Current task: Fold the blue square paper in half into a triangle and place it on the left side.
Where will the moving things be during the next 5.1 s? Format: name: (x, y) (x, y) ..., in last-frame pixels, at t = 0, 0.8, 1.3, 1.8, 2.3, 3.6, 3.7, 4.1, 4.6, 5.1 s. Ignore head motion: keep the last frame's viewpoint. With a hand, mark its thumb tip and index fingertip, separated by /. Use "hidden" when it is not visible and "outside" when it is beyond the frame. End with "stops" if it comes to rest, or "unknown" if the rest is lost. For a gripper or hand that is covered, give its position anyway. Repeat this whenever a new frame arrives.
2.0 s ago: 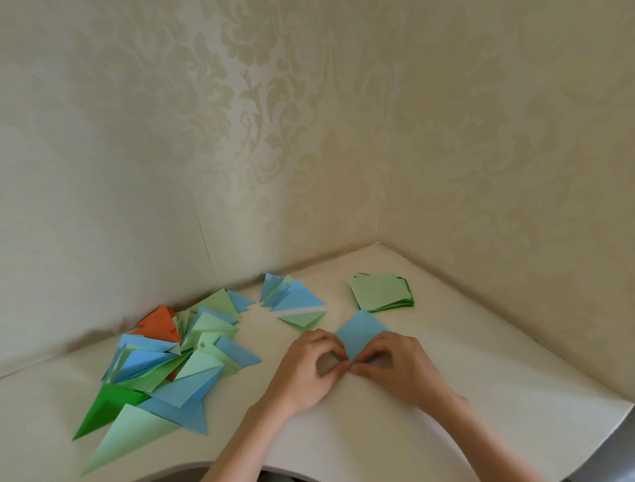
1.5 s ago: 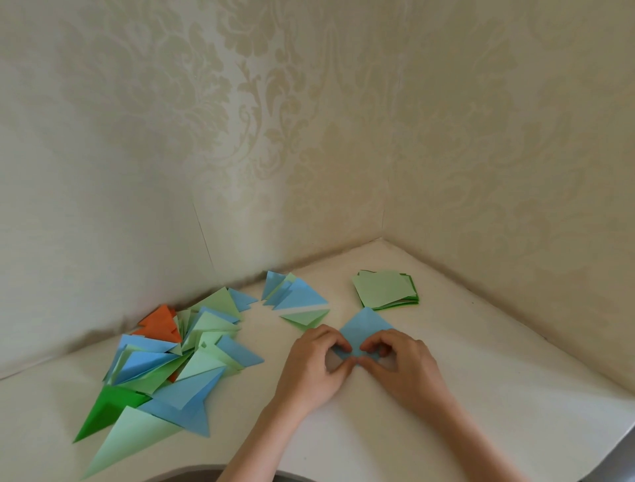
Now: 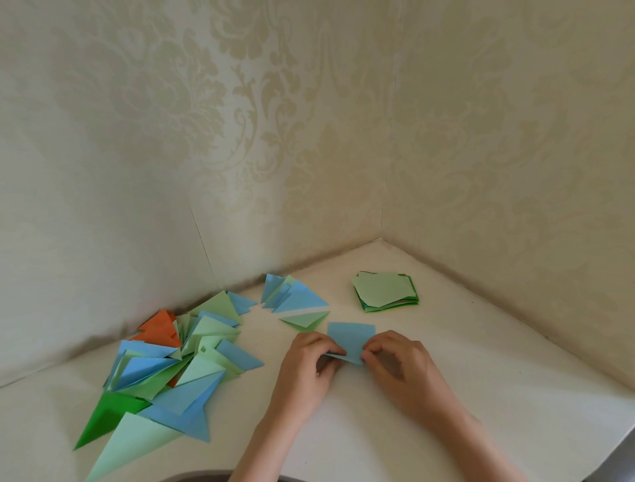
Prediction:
left hand: (337, 359)/(344, 352) (347, 349)/(336, 343) (343, 345)/(334, 346) (348, 347)/(336, 330) (323, 348)/(334, 339) (342, 349)/(334, 338) (350, 349)/(336, 338) (340, 349)/(334, 337) (315, 349)/(324, 339) (339, 352)/(339, 348)
right hand: (366, 356)/(367, 360) (364, 355)/(368, 356) (366, 353)/(374, 361) (360, 355)/(376, 356) (372, 355)/(369, 336) (360, 349)/(373, 355) (358, 349)/(376, 356) (364, 350)/(373, 343) (382, 353)/(377, 348) (370, 349)/(368, 341)

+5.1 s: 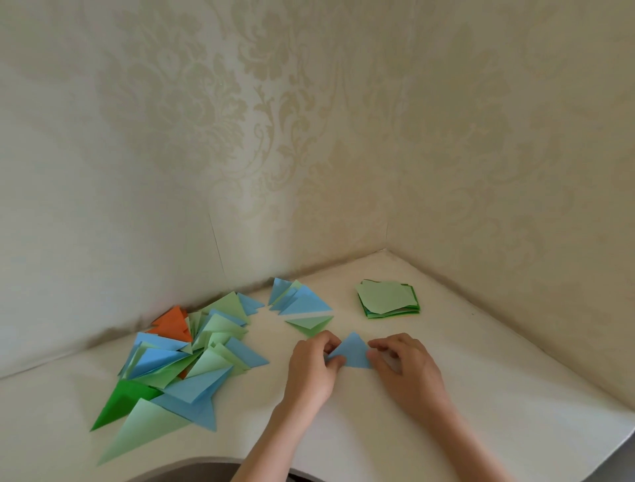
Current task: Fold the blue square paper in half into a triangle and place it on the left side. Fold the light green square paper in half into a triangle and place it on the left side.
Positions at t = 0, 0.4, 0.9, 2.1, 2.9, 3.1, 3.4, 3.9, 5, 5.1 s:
blue square paper: (353, 353) (351, 348) (330, 329) (302, 312) (311, 316) (309, 317) (309, 323) (300, 321) stops
light green folded paper triangle: (310, 325) (310, 324) (308, 318) (296, 294) (295, 302) (295, 305) (295, 308) (295, 308) hidden hidden
light green square paper: (386, 296) (386, 296) (386, 296) (386, 296) (386, 296) (383, 294) (379, 294) (379, 309) (384, 330) (383, 331)
left hand: (341, 354)/(341, 350) (295, 336)/(298, 314) (296, 309)/(298, 315) (290, 316)/(288, 309) (307, 313)/(300, 306) (304, 318)/(301, 311) (299, 319)/(298, 317) (342, 336)/(350, 324) (373, 353)/(366, 348) (371, 352)/(367, 346)
right hand: (370, 353)/(369, 346) (368, 353)/(368, 355) (348, 331)/(349, 331) (306, 313)/(313, 306) (380, 326)/(380, 313) (370, 324)/(378, 303) (374, 316)/(372, 315) (386, 322)/(385, 322) (379, 360)/(380, 345) (382, 360)/(380, 344)

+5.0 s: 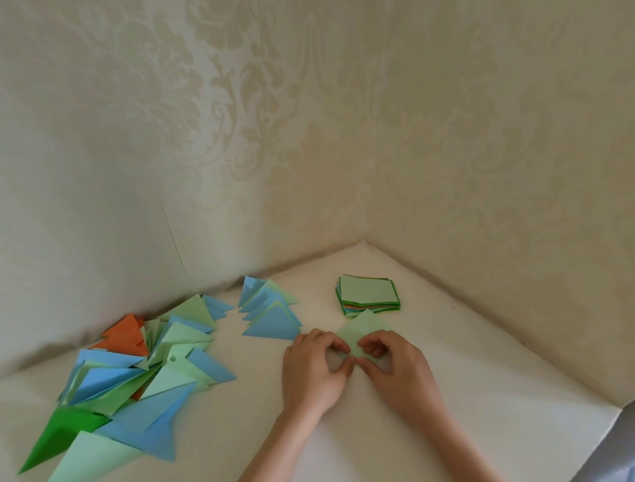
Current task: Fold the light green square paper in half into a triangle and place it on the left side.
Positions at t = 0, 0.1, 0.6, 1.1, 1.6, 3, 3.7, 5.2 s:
light green square paper: (364, 331) (363, 331) (362, 337) (354, 341) (352, 343) (360, 356) (340, 358) (344, 359)
left hand: (353, 356)/(346, 351) (351, 355)/(346, 349) (325, 363)/(346, 344) (343, 353)/(345, 350) (355, 353)/(341, 339) (365, 382)/(353, 378) (319, 369)/(322, 358) (337, 357)/(323, 347)
right hand: (359, 363)/(361, 347) (363, 363)/(360, 346) (363, 359)/(363, 362) (371, 358)/(369, 359) (356, 361)/(373, 369) (381, 375)/(363, 357) (359, 364)/(365, 368) (364, 362)/(367, 356)

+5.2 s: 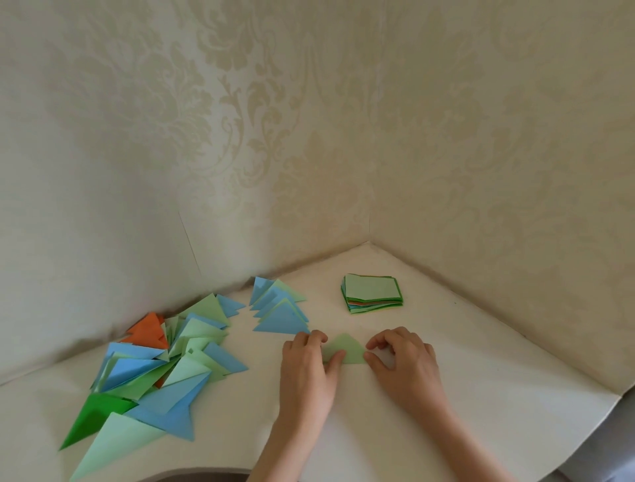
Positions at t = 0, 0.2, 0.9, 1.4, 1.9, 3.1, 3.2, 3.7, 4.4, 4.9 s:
light green square paper: (346, 350) (345, 350) (283, 326) stops
light green square paper: (372, 287) (372, 287) (372, 287) (367, 293) (362, 294) (373, 337) (372, 337) (369, 342) (359, 340) (357, 344)
left hand: (341, 349)/(328, 340) (348, 352)/(332, 337) (278, 328)/(276, 308) (274, 331)/(270, 313) (275, 333)/(263, 304) (356, 350)/(354, 342) (357, 351)/(355, 342) (350, 350)/(357, 343) (334, 359)/(349, 350) (351, 354)/(350, 344)
right hand: (367, 354)/(369, 349) (366, 353)/(369, 348) (368, 330)/(368, 317) (355, 311)/(358, 302) (367, 307)/(364, 304) (358, 355)/(365, 347) (359, 354)/(366, 341) (369, 356)/(366, 334) (369, 353)/(368, 345) (366, 355)/(369, 362)

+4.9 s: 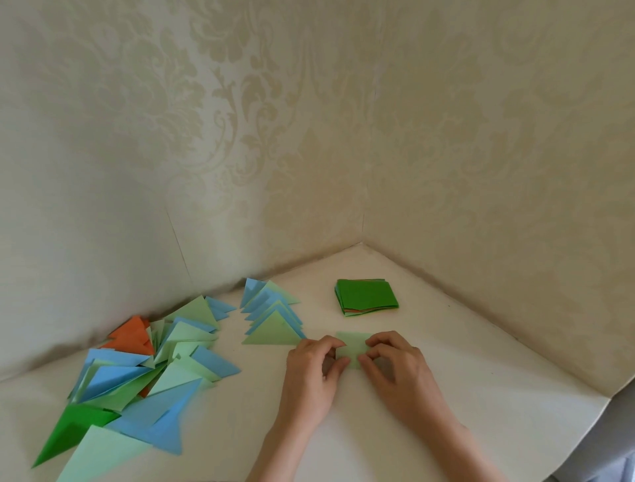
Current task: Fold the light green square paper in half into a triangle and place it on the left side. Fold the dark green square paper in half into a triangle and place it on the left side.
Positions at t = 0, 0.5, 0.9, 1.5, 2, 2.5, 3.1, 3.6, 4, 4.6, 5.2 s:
light green square paper: (353, 348) (354, 344) (360, 346) (363, 352) (353, 355) (344, 356) (346, 358) (343, 359) (350, 361) (274, 350) (283, 337)
left hand: (346, 358)/(345, 348) (354, 353)/(341, 337) (346, 355)/(344, 347) (361, 361)/(352, 366) (348, 378)/(347, 378) (335, 363)/(330, 358) (333, 354)/(331, 353) (313, 354)/(323, 348) (335, 354)/(336, 337) (262, 339)/(265, 332) (267, 336)/(271, 331)
right hand: (362, 360)/(365, 367) (360, 359)/(373, 361) (362, 358)/(367, 325) (386, 358)/(369, 341) (374, 367)/(363, 354) (355, 358)/(365, 366) (356, 358)/(369, 355) (361, 358)/(369, 357) (365, 356)/(369, 356) (363, 329)/(364, 319) (351, 320)/(349, 322)

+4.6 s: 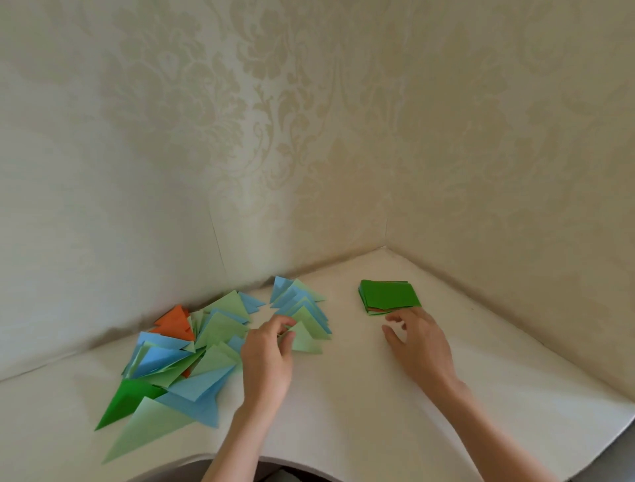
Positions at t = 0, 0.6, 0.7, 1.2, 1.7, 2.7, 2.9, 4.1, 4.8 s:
dark green square paper: (389, 294) (386, 296) (386, 296) (391, 298) (393, 341) (389, 342) (389, 343) (379, 347) (380, 349)
left hand: (290, 331)/(294, 325) (294, 330)/(298, 325) (295, 329)/(299, 325) (295, 332)/(299, 328) (361, 362)/(378, 337) (373, 356)/(379, 341) (360, 357)/(377, 341) (371, 355)/(366, 346) (363, 359)/(360, 341)
right hand: (386, 326)/(387, 317) (374, 319)/(372, 320) (376, 318)/(375, 323) (397, 305)/(394, 305) (382, 364)/(377, 361) (389, 362)/(388, 346) (391, 360)/(385, 351) (384, 363)/(393, 367) (390, 365)/(389, 351)

